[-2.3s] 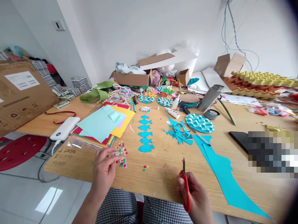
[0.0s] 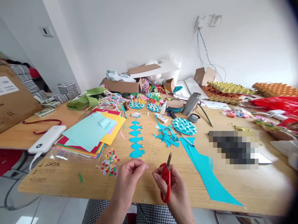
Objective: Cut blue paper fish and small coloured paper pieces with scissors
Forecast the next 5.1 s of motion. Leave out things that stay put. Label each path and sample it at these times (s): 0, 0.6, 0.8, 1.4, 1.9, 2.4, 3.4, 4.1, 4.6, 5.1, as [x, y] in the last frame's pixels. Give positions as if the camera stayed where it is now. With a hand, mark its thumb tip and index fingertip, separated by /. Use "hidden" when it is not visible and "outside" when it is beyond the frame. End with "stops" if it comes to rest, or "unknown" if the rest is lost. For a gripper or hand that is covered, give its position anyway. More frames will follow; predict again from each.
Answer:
red-handled scissors: [166, 178] [167, 177] [165, 178] [158, 188] stops
small pink paper dot: [147, 166] [155, 173] [154, 174] [154, 165] [154, 164] [154, 164] [155, 166] stops
left hand: [146, 164]/[147, 169] [155, 172]/[155, 177] [155, 173]/[154, 178] [154, 163]/[153, 166] [155, 163]/[153, 168] [154, 162]/[154, 167] [156, 165]/[156, 169] stops
right hand: [155, 172]/[159, 175] [153, 174]/[160, 176] [152, 175]/[159, 178] [150, 184]/[153, 190] [149, 186]/[152, 190] [150, 184]/[153, 192] [153, 183]/[152, 189] [154, 182]/[152, 190] [152, 183]/[151, 187] [155, 180]/[152, 190]

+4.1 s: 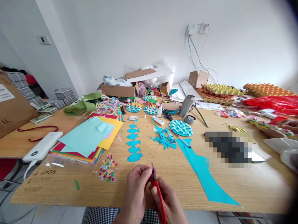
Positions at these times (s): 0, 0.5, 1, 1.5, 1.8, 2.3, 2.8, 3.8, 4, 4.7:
right hand: [151, 185]/[150, 193] [149, 186]/[149, 191] [152, 183]/[150, 193] [152, 184]/[153, 195] [152, 185]/[153, 195] [152, 186]/[153, 196] [152, 186]/[153, 197] [153, 186]/[154, 198] stops

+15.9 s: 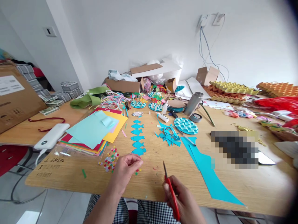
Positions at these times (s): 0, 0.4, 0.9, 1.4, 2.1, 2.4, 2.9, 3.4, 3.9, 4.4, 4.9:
red-handled scissors: [171, 190] [172, 178] [175, 179] [174, 180] [174, 180] [174, 179] [173, 179] [174, 180] [174, 181] [170, 180] [161, 173]
small pink paper dot: [142, 162] [135, 171] [135, 170] [135, 170] [135, 170] [135, 170] [135, 170] [135, 170] [135, 170] hidden hidden
small green paper dot: hidden hidden hidden hidden hidden hidden hidden hidden hidden [133, 160] [149, 168]
left hand: [143, 161]/[143, 165] [133, 170]/[136, 175] [114, 167]/[118, 164] [112, 172]/[115, 170] [114, 170]/[118, 169] [116, 180]/[121, 177] [113, 171]/[118, 169] [115, 164]/[118, 165] [114, 161]/[116, 166] [132, 158]/[132, 165] [148, 167]/[147, 174]
right hand: [161, 183]/[165, 194] [166, 173]/[168, 182] [168, 173]/[169, 182] [168, 174]/[169, 181] [167, 174]/[169, 181] [167, 174]/[168, 181] [166, 175]/[168, 180] [167, 176]/[168, 181] [168, 175]/[169, 182] [157, 174]/[162, 176] [151, 168]/[154, 168]

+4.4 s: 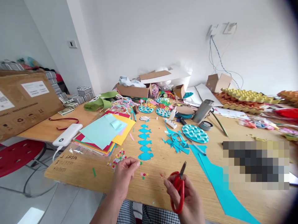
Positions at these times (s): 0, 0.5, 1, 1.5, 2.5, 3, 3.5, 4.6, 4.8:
red-handled scissors: [178, 187] [173, 179] [180, 181] [174, 168] [145, 142] [146, 126] [174, 157] [167, 150] [167, 150]
small green paper dot: [141, 163] [157, 173] [159, 175] [160, 170] [129, 137] [126, 135] [118, 132] [105, 134] [106, 134]
blue paper fish cutouts: [145, 142] [145, 142] [145, 142] [145, 142] [143, 135] [144, 123] stops
pile of coloured paper dots: [118, 160] [118, 160] [118, 160] [118, 160] [118, 160] [118, 160] [118, 160] [122, 150] hidden
left hand: [140, 161]/[140, 168] [156, 171]/[155, 178] [159, 174]/[156, 181] [159, 168]/[158, 173] [128, 136]/[128, 140] [127, 135]/[126, 138] [118, 133]/[117, 135] [104, 134]/[103, 136] [105, 134]/[104, 135]
right hand: [165, 179]/[170, 182] [159, 172]/[162, 173] [163, 172]/[166, 175] [161, 166]/[164, 170] [145, 150]/[143, 146] [144, 129]/[144, 126] [174, 160]/[177, 163] [114, 184]/[114, 158] [119, 169]/[120, 148]

